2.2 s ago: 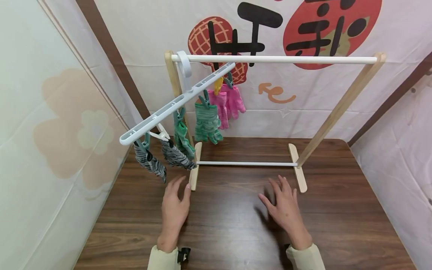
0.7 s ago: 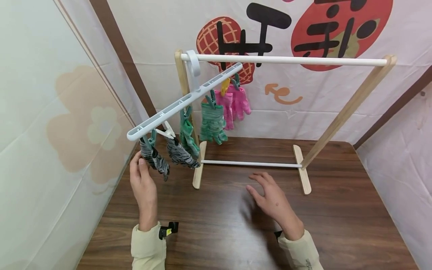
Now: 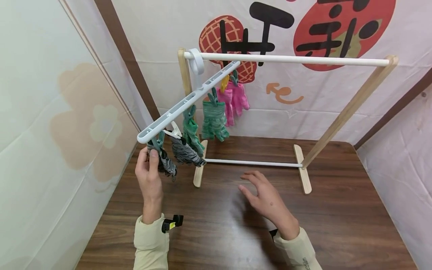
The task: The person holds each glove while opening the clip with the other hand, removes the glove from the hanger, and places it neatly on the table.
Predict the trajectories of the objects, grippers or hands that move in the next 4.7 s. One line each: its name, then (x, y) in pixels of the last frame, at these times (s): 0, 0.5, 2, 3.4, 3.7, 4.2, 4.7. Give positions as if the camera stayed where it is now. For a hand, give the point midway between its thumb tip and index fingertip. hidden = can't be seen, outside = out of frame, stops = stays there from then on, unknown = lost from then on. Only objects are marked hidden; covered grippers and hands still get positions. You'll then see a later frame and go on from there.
light blue clip hanger: (192, 97) (195, 98) (199, 102) (203, 101) stops
gray striped glove: (163, 162) (168, 165) (178, 176) (186, 182) (186, 184) (180, 185) (169, 189)
left hand: (148, 148) (156, 152) (168, 163) (176, 168) (177, 171) (174, 172) (161, 173)
right hand: (230, 181) (222, 181) (182, 172) (174, 157) stops

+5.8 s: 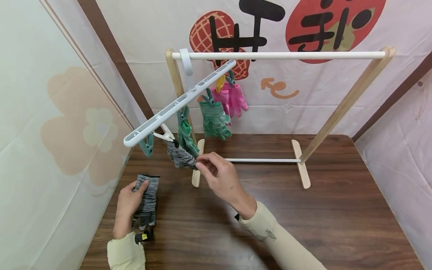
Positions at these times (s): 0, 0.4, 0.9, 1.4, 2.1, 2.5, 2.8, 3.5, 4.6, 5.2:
left hand: (135, 180) (134, 183) (134, 187) (136, 189) (146, 195) (144, 194) stops
right hand: (188, 163) (197, 166) (205, 165) (209, 166) (221, 162) (232, 159) (246, 157) (286, 157) (305, 161) (298, 157)

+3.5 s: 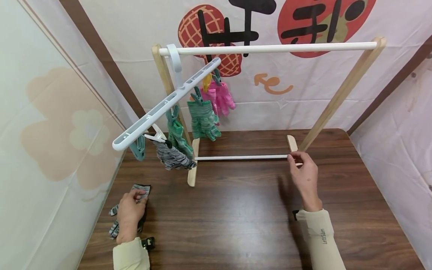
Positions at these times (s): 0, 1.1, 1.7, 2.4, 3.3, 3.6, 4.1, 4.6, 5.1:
gray striped glove: (133, 208) (136, 204) (141, 200) (134, 205) (132, 201) stops
left hand: (137, 196) (137, 196) (138, 195) (137, 196) (137, 187) (145, 170) (146, 152) (152, 145) (159, 150)
right hand: (281, 154) (300, 157) (294, 154) (294, 150) (292, 150) (291, 150) (293, 148) stops

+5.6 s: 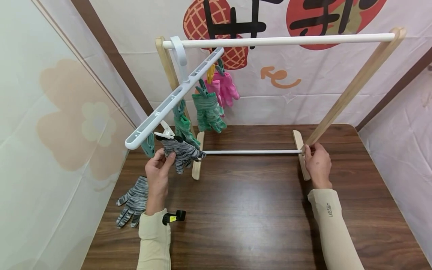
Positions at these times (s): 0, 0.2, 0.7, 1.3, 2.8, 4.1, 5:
gray striped glove: (182, 151) (182, 152) (184, 153) (185, 153) (191, 156) (191, 151) (187, 151)
left hand: (165, 152) (165, 152) (167, 153) (168, 155) (180, 158) (186, 159) (188, 161)
right hand: (299, 146) (299, 146) (297, 148) (271, 145) (199, 158) (182, 146) (167, 139)

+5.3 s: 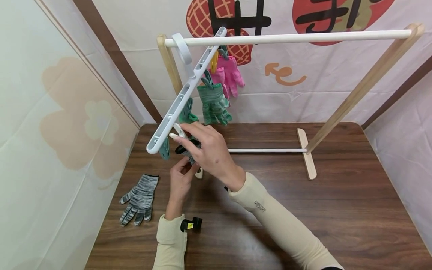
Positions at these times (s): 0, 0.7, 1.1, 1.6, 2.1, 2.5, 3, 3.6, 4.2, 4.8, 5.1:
light blue clip hanger: (192, 83) (193, 84) (193, 84) (177, 86) stops
gray striped glove: (188, 153) (201, 175) (190, 184) (184, 192) (185, 193) stops
left hand: (190, 159) (184, 171) (176, 178) (171, 185) stops
right hand: (169, 135) (169, 135) (170, 137) (175, 136) (193, 141) (216, 142) (251, 139) (280, 136) (311, 136) stops

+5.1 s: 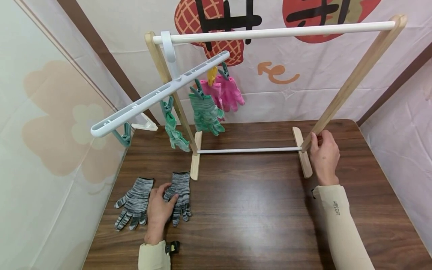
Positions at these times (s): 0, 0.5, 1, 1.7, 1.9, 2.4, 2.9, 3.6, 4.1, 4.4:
light blue clip hanger: (166, 89) (166, 89) (166, 89) (166, 89) (166, 89) (166, 89) (175, 90) stops
green striped glove: (175, 133) (175, 133) (175, 133) (175, 133) (175, 133) (178, 139) (184, 142) (185, 148) stops
left hand: (164, 189) (165, 175) (169, 154) (159, 135) (153, 129) (160, 129) (169, 138) (173, 144) stops
right hand: (306, 135) (306, 135) (303, 138) (303, 138) (303, 137) (303, 138) (303, 138) (304, 138) (299, 147) (282, 152)

